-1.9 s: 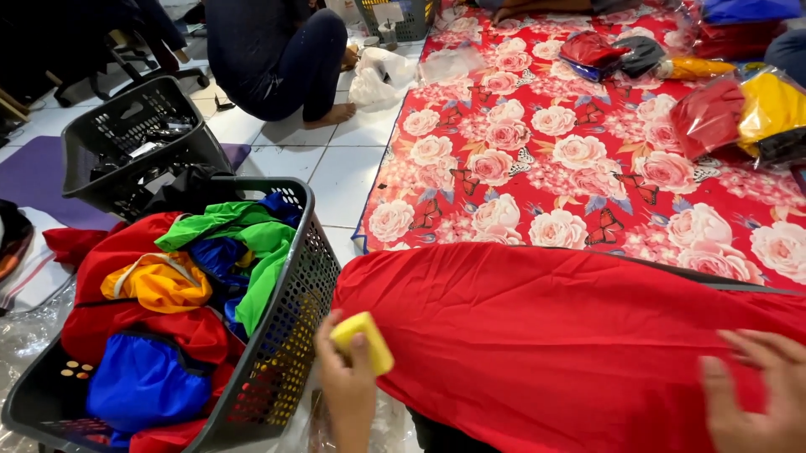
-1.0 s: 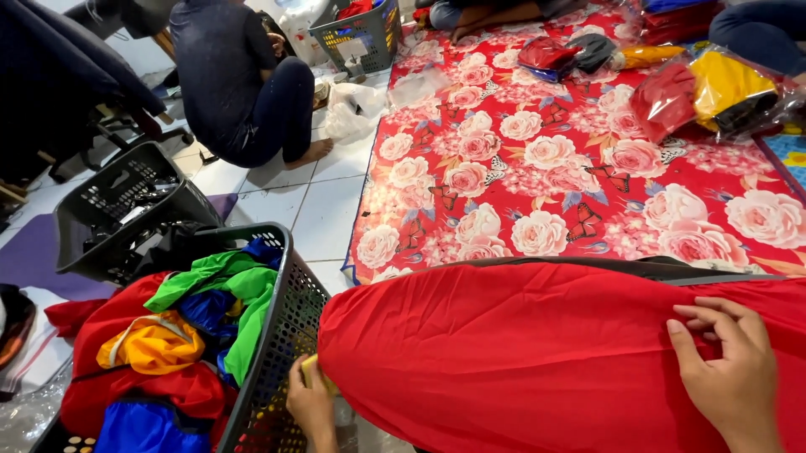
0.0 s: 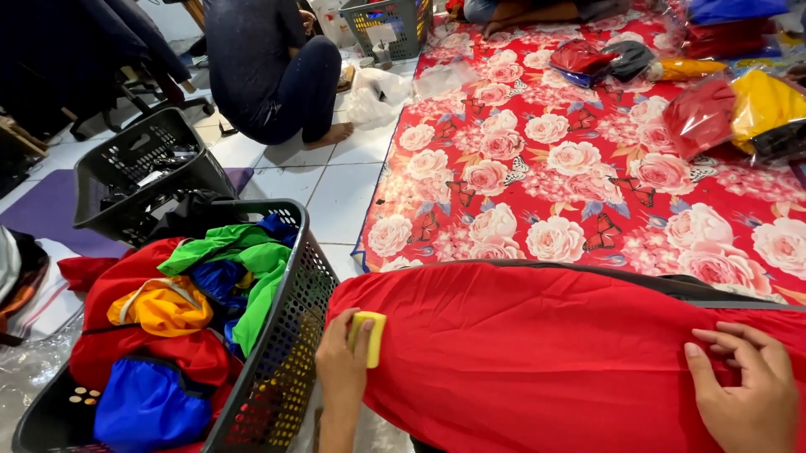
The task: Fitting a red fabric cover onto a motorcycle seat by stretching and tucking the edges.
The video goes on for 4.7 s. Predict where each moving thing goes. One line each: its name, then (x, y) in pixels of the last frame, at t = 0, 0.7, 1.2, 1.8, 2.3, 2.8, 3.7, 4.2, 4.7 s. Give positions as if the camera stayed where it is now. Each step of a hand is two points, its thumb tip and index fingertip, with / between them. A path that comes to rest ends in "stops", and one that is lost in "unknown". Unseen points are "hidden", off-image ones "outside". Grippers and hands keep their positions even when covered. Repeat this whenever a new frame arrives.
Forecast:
yellow sponge: (368, 337) (345, 291) (332, 297) (406, 350) (370, 321) (315, 317) (493, 341) (553, 343) outside
left hand: (367, 324)/(353, 313) (350, 284)/(343, 269) (339, 292)/(325, 275) (394, 329)/(385, 313) (368, 308)/(359, 293) (323, 309)/(312, 294) (484, 333)/(479, 301) (505, 327)/(491, 293) (504, 317)/(482, 279)
right hand: (695, 352)/(706, 335) (695, 355)/(705, 344) (693, 356)/(703, 343) (686, 351)/(694, 338) (689, 352)/(698, 339) (693, 358)/(700, 346) (663, 348)/(677, 338) (565, 343)/(561, 307) outside

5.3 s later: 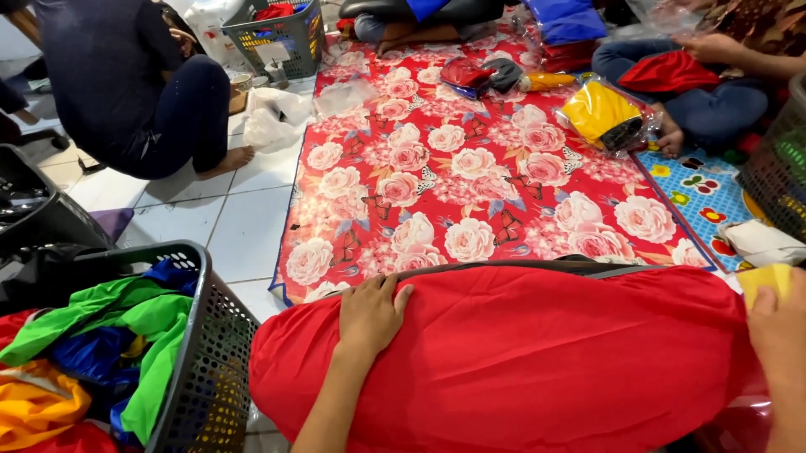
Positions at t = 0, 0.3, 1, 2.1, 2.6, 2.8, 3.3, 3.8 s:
yellow sponge: (766, 287) (709, 317) hidden (521, 278) (715, 321) (687, 324) (648, 323) (688, 296)
left hand: (407, 286)/(389, 274) (405, 279)/(389, 294) (400, 275)/(386, 284) (408, 295)/(412, 296) (418, 303)/(415, 290) (417, 287)/(416, 279) (427, 260)/(418, 278) (424, 261)/(424, 263)
right hand: (758, 288)/(777, 270) (720, 315)/(734, 296) unknown

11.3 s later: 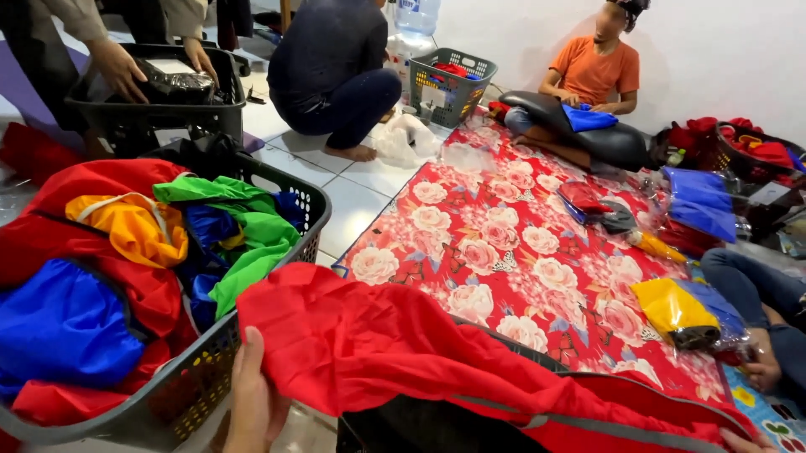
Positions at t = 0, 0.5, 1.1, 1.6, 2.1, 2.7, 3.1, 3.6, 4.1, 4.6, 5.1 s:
red fabric seat cover with gray trim: (466, 365) (544, 261) (552, 305) (561, 353) (549, 346) (550, 343) (598, 353) (553, 303) (626, 374) (636, 420) (606, 395)
left hand: (251, 330)/(283, 318) (395, 195)/(354, 142) (389, 244)/(398, 156) (392, 260)/(401, 184) (415, 260)/(415, 180) (410, 253)/(389, 179) (450, 264)/(404, 206) (438, 218)/(407, 175) (444, 295)/(460, 231) (426, 311)/(432, 303) (445, 266)/(455, 264)

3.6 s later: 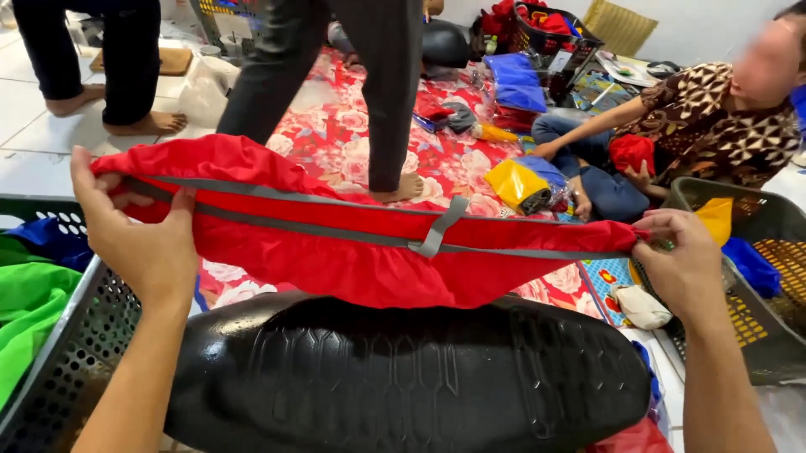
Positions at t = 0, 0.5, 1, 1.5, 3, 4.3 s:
red fabric seat cover with gray trim: (365, 239) (451, 278) (474, 308) (438, 308) (362, 250) (377, 322)
left hand: (190, 191)/(88, 148) (241, 283)/(230, 197) (247, 299)/(253, 286) (229, 248)/(246, 238) (124, 202)/(161, 197) (146, 355)/(149, 342)
right hand: (640, 246)/(642, 230) (718, 235)/(709, 214) (719, 213)/(717, 203) (691, 237)/(691, 223) (618, 275)/(605, 285) (670, 363)/(664, 343)

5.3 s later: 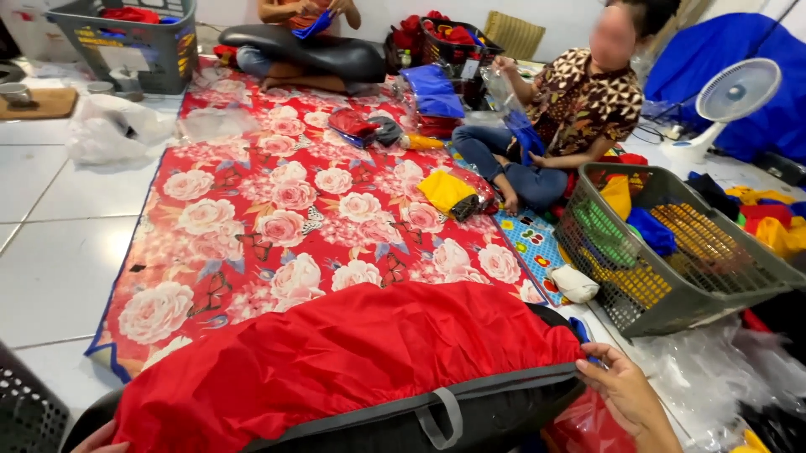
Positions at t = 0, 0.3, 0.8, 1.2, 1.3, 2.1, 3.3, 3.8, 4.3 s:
red fabric seat cover with gray trim: (353, 359) (350, 360) (353, 350) (357, 351) (355, 352) (328, 366) (327, 360) stops
right hand: (584, 363)/(582, 347) (569, 365)/(571, 350) (482, 430)/(477, 430) (459, 425)/(458, 439) (462, 431)/(464, 434) (451, 371)/(457, 367) (462, 377)/(469, 371) (444, 369)/(442, 358) (439, 375)/(436, 361)

